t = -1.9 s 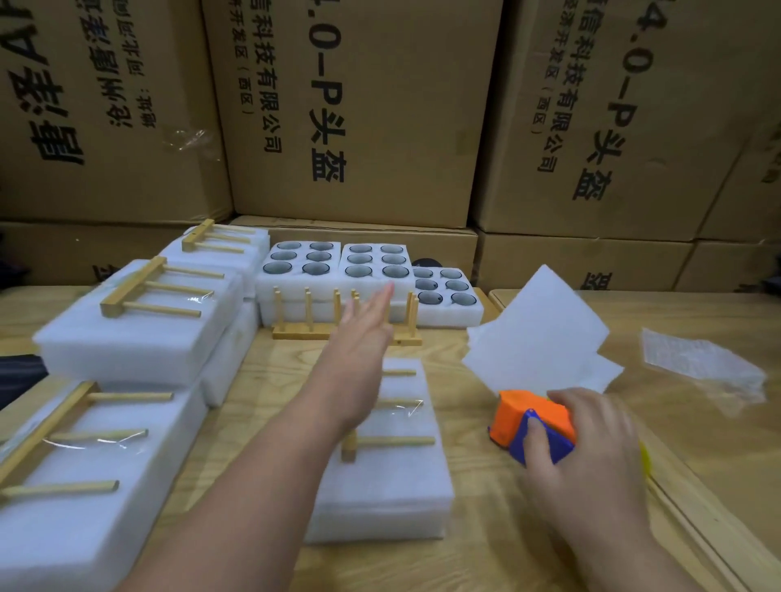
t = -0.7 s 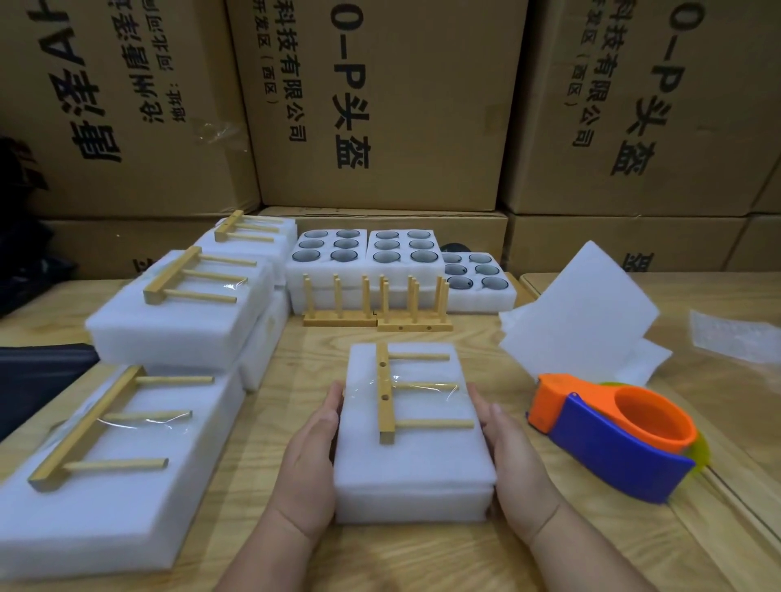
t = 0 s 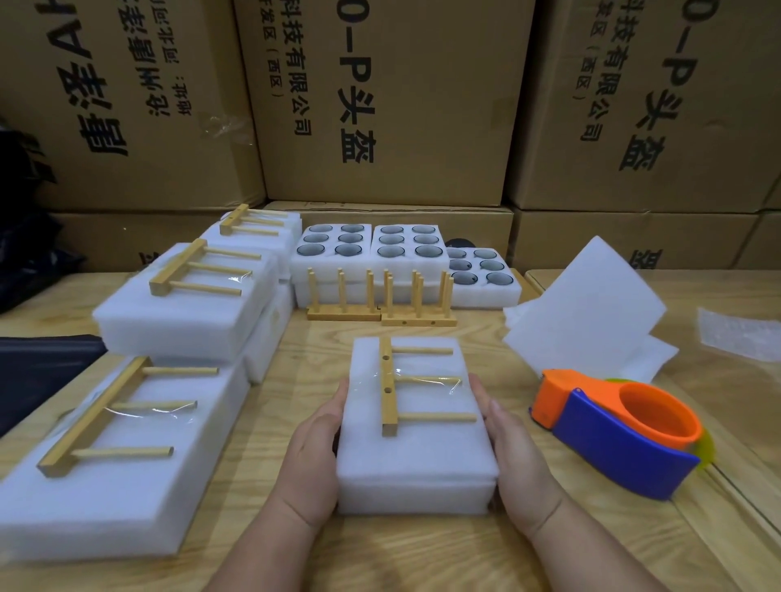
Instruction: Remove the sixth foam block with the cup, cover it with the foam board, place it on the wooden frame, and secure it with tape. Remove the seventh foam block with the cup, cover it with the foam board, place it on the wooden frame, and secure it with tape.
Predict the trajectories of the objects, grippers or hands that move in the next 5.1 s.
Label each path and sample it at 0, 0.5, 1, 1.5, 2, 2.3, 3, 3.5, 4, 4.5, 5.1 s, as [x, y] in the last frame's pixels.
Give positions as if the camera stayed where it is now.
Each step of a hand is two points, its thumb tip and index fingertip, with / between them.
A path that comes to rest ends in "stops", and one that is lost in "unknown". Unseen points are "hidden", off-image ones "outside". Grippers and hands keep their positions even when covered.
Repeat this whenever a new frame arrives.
taped white foam package with wooden rack: [415, 424] [417, 421] [342, 450] [45, 434] [97, 416] [104, 420] [110, 410] stops
white foam block with six cups: [409, 247] [409, 247] [409, 247] [409, 247] [409, 247] [409, 247] [409, 247] [409, 247] [402, 243] [403, 242] [406, 179]
left hand: [343, 396]/[367, 380] [348, 423]/[373, 425] [228, 455]/[255, 428] outside outside outside [385, 455]/[382, 412] [377, 421]/[350, 376] [381, 437]/[366, 422] [382, 442]/[362, 436] [375, 417]/[351, 373]
right hand: [494, 373]/[438, 351] [515, 395]/[467, 407] [524, 394]/[474, 430] [520, 393]/[473, 431] [515, 394]/[472, 434] [513, 395]/[470, 434] [425, 448]/[417, 421] [404, 386]/[414, 389] [410, 254]/[404, 235] [409, 261]/[404, 265] [415, 196]/[411, 188]

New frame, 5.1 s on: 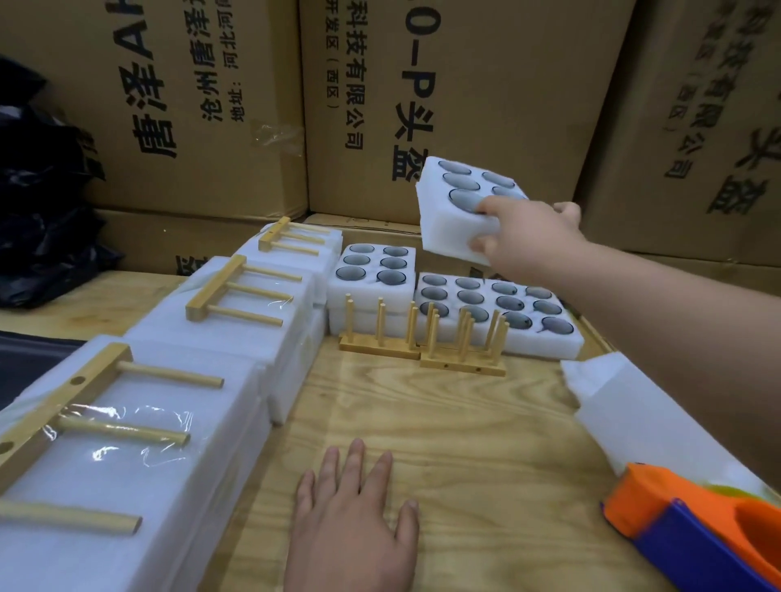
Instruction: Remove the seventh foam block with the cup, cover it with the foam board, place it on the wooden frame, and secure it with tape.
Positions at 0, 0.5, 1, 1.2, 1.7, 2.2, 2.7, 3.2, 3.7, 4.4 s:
white foam block with six cups: [470, 210] [489, 369] [491, 510] [494, 528] [504, 542] stops
thin white foam sheet: [653, 427] [653, 427] [653, 427] [653, 427] [653, 427] [653, 427] [653, 427] [653, 427] [693, 413] [626, 298]
left hand: [414, 496]/[388, 430] [402, 486]/[387, 428] [377, 476]/[382, 436] [384, 478]/[387, 443] [386, 482]/[386, 446] [386, 481]/[387, 448] stops
right hand: [480, 231]/[475, 221] [511, 409]/[504, 366] outside outside/[481, 526] [406, 480]/[444, 408] [419, 461]/[433, 418] [690, 345]/[608, 324] [714, 315]/[675, 338] [657, 373]/[612, 368] [646, 266]/[654, 254]

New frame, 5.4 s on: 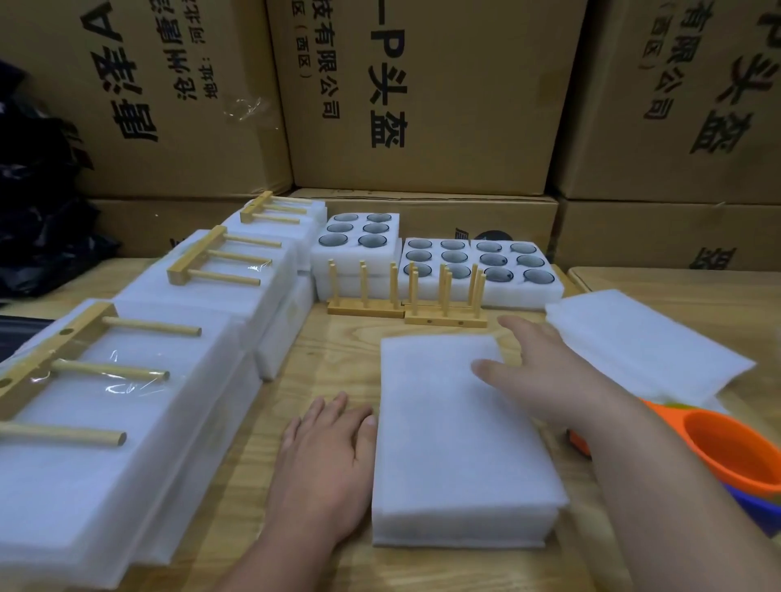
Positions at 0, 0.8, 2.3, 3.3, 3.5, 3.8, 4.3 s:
wooden three-peg rack: [445, 309] [445, 309] [442, 305] [455, 261] [455, 316] [453, 367] [445, 394]
left hand: [367, 416]/[373, 398] [373, 420]/[389, 378] [365, 411]/[363, 383] stops
right hand: [474, 360]/[497, 313] [434, 389]/[457, 343] [462, 282]/[441, 280] [504, 241]/[500, 243] [508, 299]/[498, 292] [507, 355]/[501, 355] [495, 387]/[488, 379]

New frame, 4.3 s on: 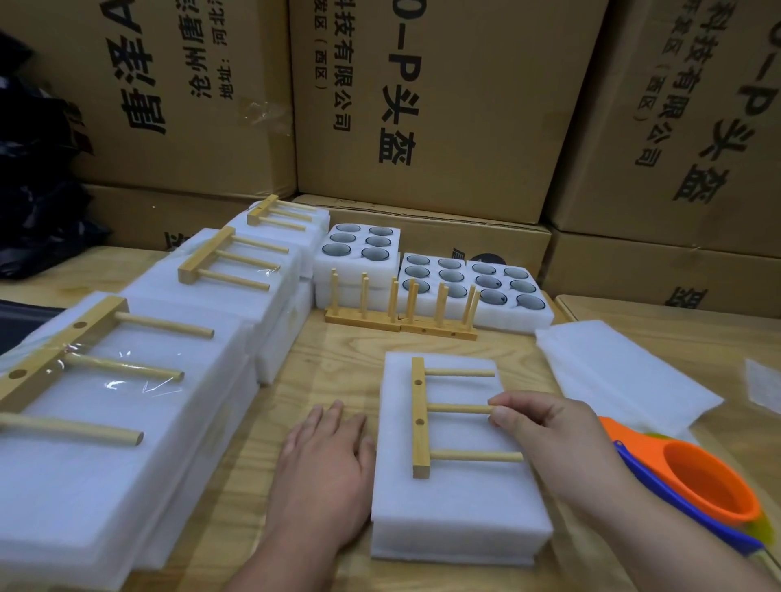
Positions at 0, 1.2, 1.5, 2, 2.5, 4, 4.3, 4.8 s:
orange and blue tape dispenser: [677, 482] [677, 482] [677, 482] [675, 500] [666, 501] [540, 302] [522, 313] [516, 334]
left hand: [366, 426]/[362, 400] [371, 426]/[374, 413] [368, 427]/[370, 411] [362, 421]/[365, 406] [367, 427]/[369, 418] [475, 306]/[465, 258] [476, 328]/[487, 292] [460, 318]/[464, 301]
right hand: [494, 407]/[489, 400] [421, 421]/[422, 365] [453, 398]/[451, 357] [600, 470]/[657, 455] [611, 507]/[664, 502] [504, 367]/[513, 337] [500, 379]/[503, 345] [510, 396]/[501, 351]

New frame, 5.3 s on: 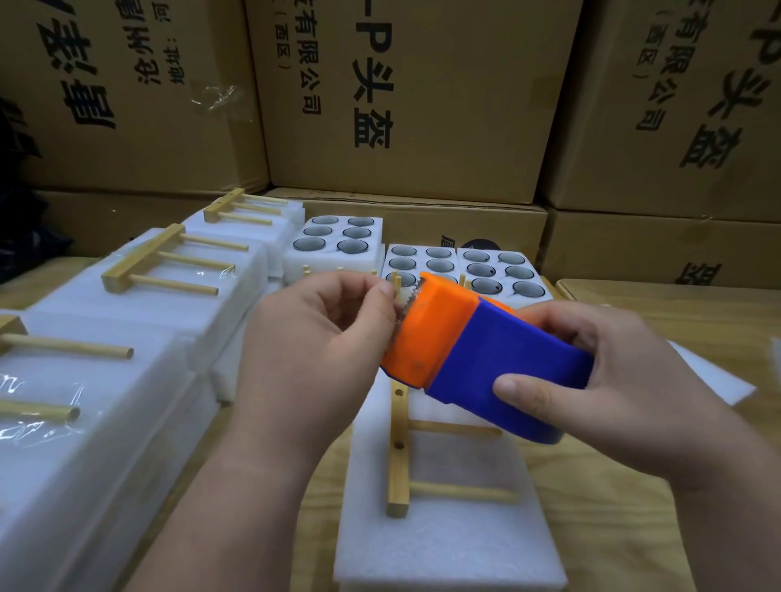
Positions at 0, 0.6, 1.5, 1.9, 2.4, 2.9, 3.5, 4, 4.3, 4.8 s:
orange and blue tape dispenser: [488, 356] [499, 369] [480, 360] [526, 355] [622, 348] [533, 339] [517, 334] [517, 338] [514, 345] [527, 352]
left hand: [380, 288]/[398, 308] [410, 334]/[408, 308] [371, 293]/[379, 299] [315, 271]/[323, 266] [293, 371]/[295, 369] [311, 403]/[311, 401] [328, 421]/[325, 423] [340, 435]/[347, 449] [346, 451]/[333, 431] [372, 404]/[354, 375]
right hand: [503, 393]/[495, 341] [524, 357]/[518, 344] [517, 339]/[510, 331] [581, 329]/[558, 331] [601, 272]/[589, 305] [482, 261]/[504, 281] [470, 284]/[510, 298] [471, 292]/[513, 305] [475, 297]/[515, 311] [481, 306]/[526, 321]

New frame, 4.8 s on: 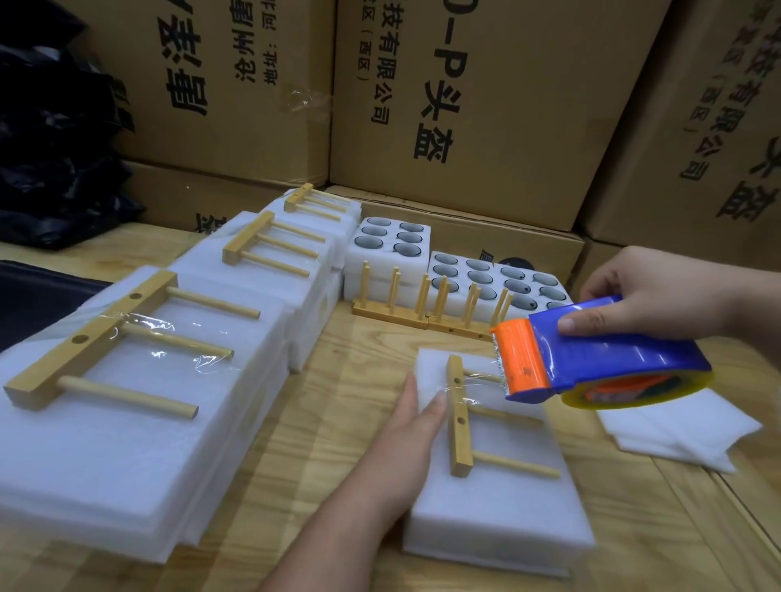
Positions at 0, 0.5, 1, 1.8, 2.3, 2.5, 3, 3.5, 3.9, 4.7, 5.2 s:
orange and blue tape dispenser: [602, 354] [602, 358] [596, 360] [639, 395] [675, 429] [666, 429] [706, 437] [707, 441] [662, 433] [634, 429] [666, 456]
left hand: [439, 386]/[415, 362] [491, 432]/[483, 336] [520, 428]/[476, 338] [511, 438]/[485, 349] [562, 423]/[537, 353] [581, 460]/[562, 396] [582, 462]/[572, 402] [582, 462]/[569, 402] [583, 465]/[566, 403] [584, 462]/[562, 396] [580, 461]/[557, 403]
right hand: [557, 316]/[582, 335] [561, 322]/[588, 336] [560, 319]/[578, 335] [601, 350]/[625, 379] [638, 391]/[666, 412] [615, 398]/[660, 409] [663, 391]/[695, 421] [665, 398]/[695, 429] [580, 406]/[645, 404] [561, 370]/[585, 382] [589, 388]/[619, 394]

